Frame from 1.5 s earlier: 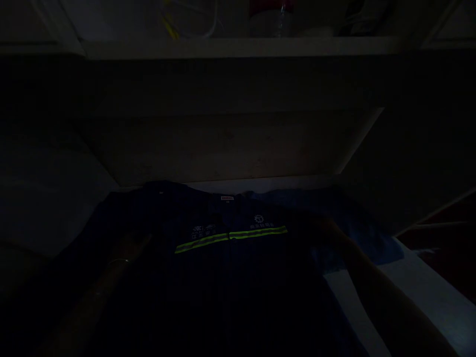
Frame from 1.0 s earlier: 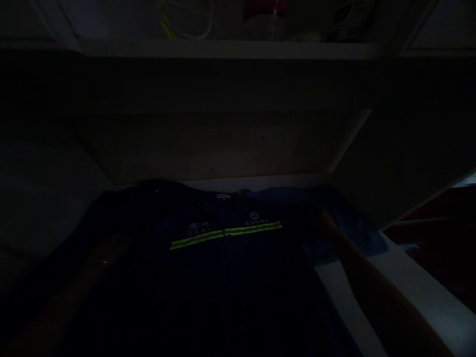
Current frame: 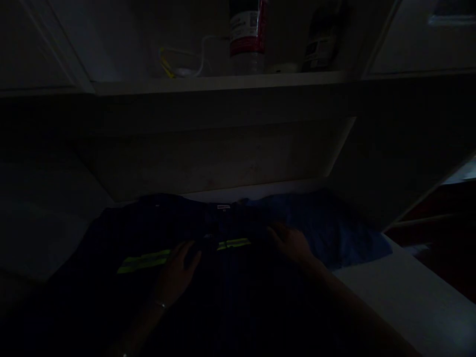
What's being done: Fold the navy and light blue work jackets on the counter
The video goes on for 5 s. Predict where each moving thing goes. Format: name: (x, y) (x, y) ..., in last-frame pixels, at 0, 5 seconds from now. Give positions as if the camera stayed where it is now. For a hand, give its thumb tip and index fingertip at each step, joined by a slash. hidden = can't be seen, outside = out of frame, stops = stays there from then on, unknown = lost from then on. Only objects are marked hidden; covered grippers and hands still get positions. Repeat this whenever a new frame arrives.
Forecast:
navy work jacket with thin reflective stripes and two chest logos: (232, 278) (271, 286)
left hand: (201, 251)/(198, 241) (195, 285)/(195, 285)
right hand: (268, 228)/(266, 222) (334, 265)/(327, 262)

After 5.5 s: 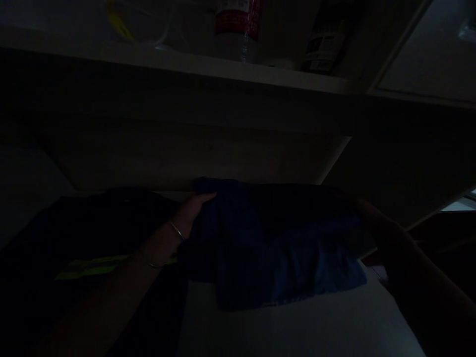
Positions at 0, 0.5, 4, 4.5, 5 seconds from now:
navy work jacket with thin reflective stripes and two chest logos: (268, 218) (286, 255) (338, 246) stops
navy work jacket with wide reflective stripes: (89, 283) (89, 283) (209, 344) (206, 326) (204, 312)

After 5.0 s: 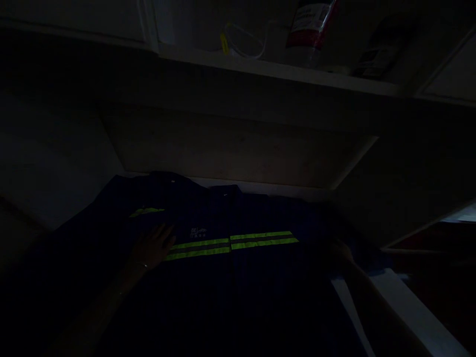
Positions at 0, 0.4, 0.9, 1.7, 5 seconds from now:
navy work jacket with wide reflective stripes: (235, 278) (232, 274) (231, 263) (232, 254) (241, 276)
left hand: (170, 242)/(173, 232) (170, 221)/(169, 210) (152, 236)/(160, 225) (163, 233)/(167, 221) (183, 252)/(191, 241)

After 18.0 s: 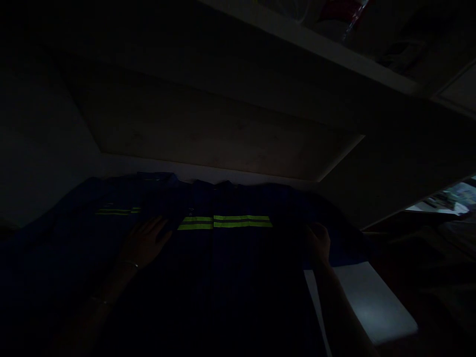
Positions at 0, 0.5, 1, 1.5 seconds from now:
right hand: (304, 225)/(307, 223) (268, 226)/(265, 227) (252, 200)/(249, 200) (256, 213)/(258, 203)

